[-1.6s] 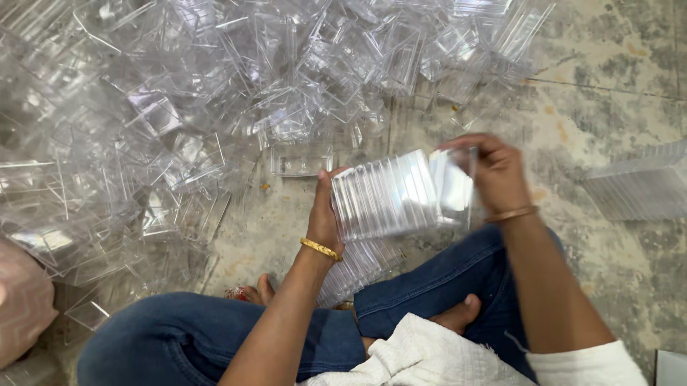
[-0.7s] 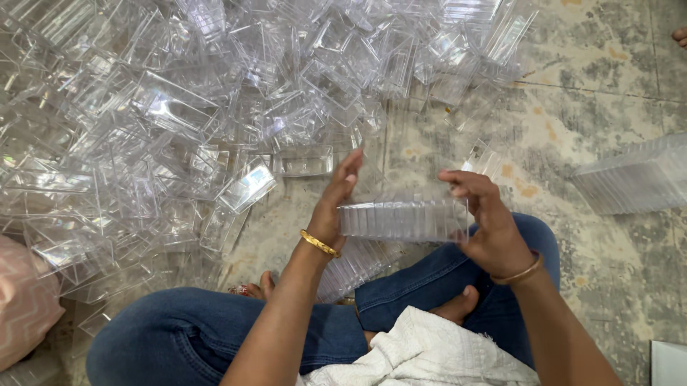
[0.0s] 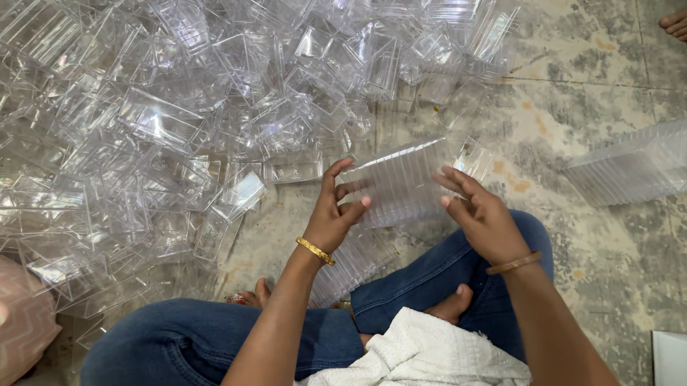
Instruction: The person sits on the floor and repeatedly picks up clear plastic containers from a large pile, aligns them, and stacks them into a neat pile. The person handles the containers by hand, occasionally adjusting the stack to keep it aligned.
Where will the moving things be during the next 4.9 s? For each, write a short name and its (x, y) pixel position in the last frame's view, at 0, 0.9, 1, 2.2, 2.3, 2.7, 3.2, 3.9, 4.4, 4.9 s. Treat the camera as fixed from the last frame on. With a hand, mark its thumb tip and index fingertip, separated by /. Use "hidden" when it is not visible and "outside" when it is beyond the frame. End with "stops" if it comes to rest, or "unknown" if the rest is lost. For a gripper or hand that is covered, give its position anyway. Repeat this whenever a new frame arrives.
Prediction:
stack of clear plastic containers: (397, 184) (399, 218) (396, 211) (363, 219) (366, 222) (366, 229) (339, 236) (326, 204) (321, 211) (383, 230)
clear plastic container: hidden hidden hidden hidden hidden (375, 211) (399, 198) (371, 239) (367, 241) hidden
left hand: (368, 203)/(348, 162) (397, 223)/(372, 198) (392, 214)/(365, 197) (366, 196)/(346, 187) (367, 198)/(348, 189) (380, 218)/(362, 195) (355, 221)/(340, 186) (323, 173)/(305, 152) (304, 182)/(293, 170) (351, 189)/(333, 159)
right hand: (444, 201)/(448, 168) (422, 209)/(410, 176) (415, 200)/(419, 157) (415, 186)/(444, 147) (415, 182)/(439, 149) (389, 223)/(379, 201) (415, 214)/(415, 188) (375, 242)/(372, 225) (366, 193)/(373, 135) (381, 197)/(374, 184)

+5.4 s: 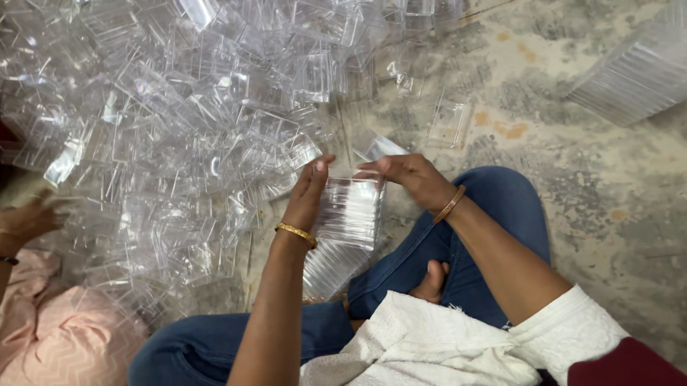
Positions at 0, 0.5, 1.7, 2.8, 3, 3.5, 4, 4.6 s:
stack of clear plastic containers: (350, 209) (334, 228) (349, 212) (618, 76) stops
short stack of clear plastic containers: (382, 151) (386, 128) hidden hidden hidden hidden hidden hidden
left hand: (322, 159)/(331, 154) (328, 166)/(327, 166) (330, 156)/(347, 152) (391, 215)/(383, 199) (380, 182)/(380, 168) (407, 188)/(410, 179) (413, 194)/(415, 190) (416, 195)/(418, 191)
right hand: (379, 156)/(362, 173) (380, 138)/(395, 105) (404, 200)/(383, 146) (551, 84)/(552, 77) (420, 164)/(415, 178) (421, 184)/(417, 201) (421, 200)/(430, 218) (423, 198)/(432, 219)

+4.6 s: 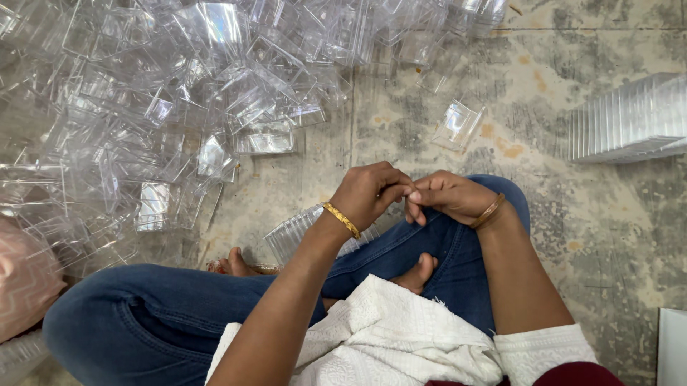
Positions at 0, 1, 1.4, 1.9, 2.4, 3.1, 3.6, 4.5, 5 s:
clear plastic container: (457, 127) (457, 127) (430, 135) (440, 127) (356, 169) (280, 115) (311, 163) (327, 179) (389, 176)
clear plastic container: hidden hidden hidden (326, 159) (357, 177) (285, 117) (316, 163) (330, 174) (393, 171)
clear plastic container: hidden hidden hidden hidden hidden (375, 146) (405, 151) (403, 107) (403, 107)
left hand: (406, 189)/(407, 185) (287, 67)/(266, 39) (325, 30)/(327, 22) (299, 129)/(313, 124) (349, 154)/(350, 125) (251, 108)/(268, 84) (292, 139)/(306, 128) (321, 156)/(324, 140) (346, 164)/(339, 140)
right hand: (411, 193)/(413, 215) (477, 115)/(477, 116) (425, 129)/(445, 96) (450, 110)/(450, 94) (370, 152)/(368, 130) (382, 139)/(377, 125) (423, 157)/(425, 136) (365, 192)/(356, 177) (417, 183)/(420, 165)

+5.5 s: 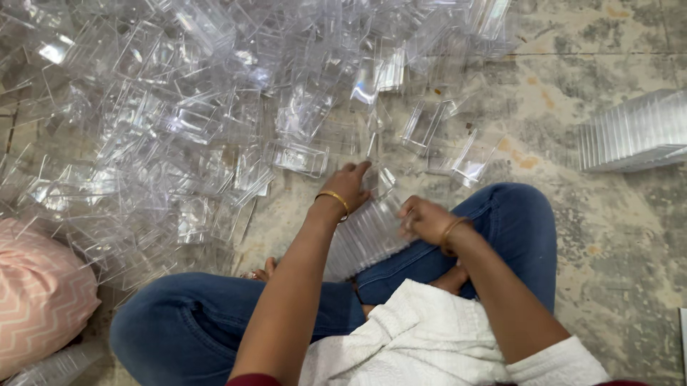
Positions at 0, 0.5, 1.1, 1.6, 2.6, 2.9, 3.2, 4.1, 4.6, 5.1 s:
clear plastic container: hidden (391, 151) (391, 151) (391, 151) (368, 147) hidden hidden hidden hidden hidden
stack of clear plastic containers: hidden (330, 136) (350, 171) (351, 173) (346, 168) (353, 169) (350, 165) (391, 158) (426, 142) (374, 178)
left hand: (373, 190)/(374, 154) (350, 145)/(322, 113) (370, 169)/(351, 148) (351, 160)/(349, 147) (343, 154)/(337, 145) (348, 159)/(341, 148) (345, 157)/(334, 146) (352, 143)/(337, 131) (378, 109)/(338, 69) (343, 165)/(354, 170)
right hand: (401, 221)/(391, 211) (469, 164)/(508, 137) (380, 190)/(376, 164) (454, 166)/(474, 133) (400, 151)/(400, 134) (389, 173)/(382, 155) (426, 122)/(451, 107) (410, 190)/(425, 152) (437, 180)/(464, 139) (417, 195)/(425, 149)

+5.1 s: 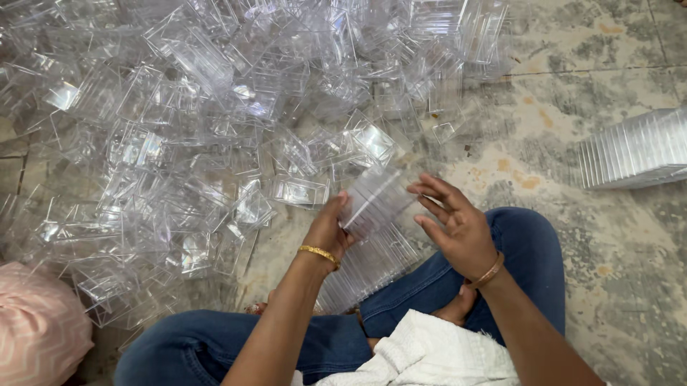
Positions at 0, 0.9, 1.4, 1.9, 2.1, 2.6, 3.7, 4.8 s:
stack of clear plastic containers: (376, 200) (331, 190) (361, 213) (364, 216) (364, 213) (366, 223) stops
clear plastic container: (372, 145) (372, 145) (409, 152) (387, 166) (420, 129) (380, 195) hidden hidden
left hand: (344, 190)/(356, 193) (304, 182)/(297, 157) (338, 181)/(340, 166) (347, 189)/(349, 164) (343, 188)/(345, 164) (358, 201)/(351, 159) (350, 191)/(349, 158) (348, 183)/(352, 159)
right hand: (418, 220)/(424, 174) (389, 138)/(383, 116) (420, 154)/(426, 139) (417, 173)/(411, 171) (439, 148)/(431, 144) (397, 183)/(384, 183) (403, 186)/(398, 191) (403, 174)/(409, 152)

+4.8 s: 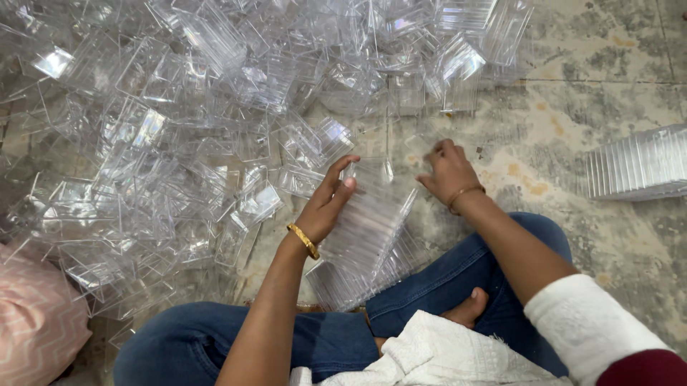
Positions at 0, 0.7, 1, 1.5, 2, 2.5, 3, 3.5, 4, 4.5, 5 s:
stack of clear plastic containers: (368, 220) (377, 226) (373, 211) (374, 201) (391, 196) (389, 206) (391, 183) (372, 181) (371, 182) (353, 168) (397, 232)
clear plastic container: (427, 155) (397, 189) hidden hidden hidden hidden hidden hidden hidden hidden hidden
clear plastic container: hidden hidden hidden hidden hidden hidden hidden hidden (388, 236) (447, 231) (428, 193)
left hand: (357, 178)/(360, 153) (367, 191)/(369, 159) (351, 171)/(347, 143) (346, 170)/(337, 143) (368, 185)/(369, 161) (359, 186)/(371, 173) (377, 199)/(340, 142) (369, 189)/(304, 144) (372, 191)/(312, 142) (349, 182)/(303, 125) (387, 216)/(390, 162)
right hand: (409, 172)/(416, 150) (402, 192)/(397, 186) (435, 192)/(431, 179) (421, 218)/(412, 200) (383, 250)/(411, 195) (388, 262)/(422, 189) (418, 247)/(439, 167) (407, 233)/(419, 189) (409, 234)/(419, 188) (465, 232)/(470, 201) (467, 201)/(439, 196)

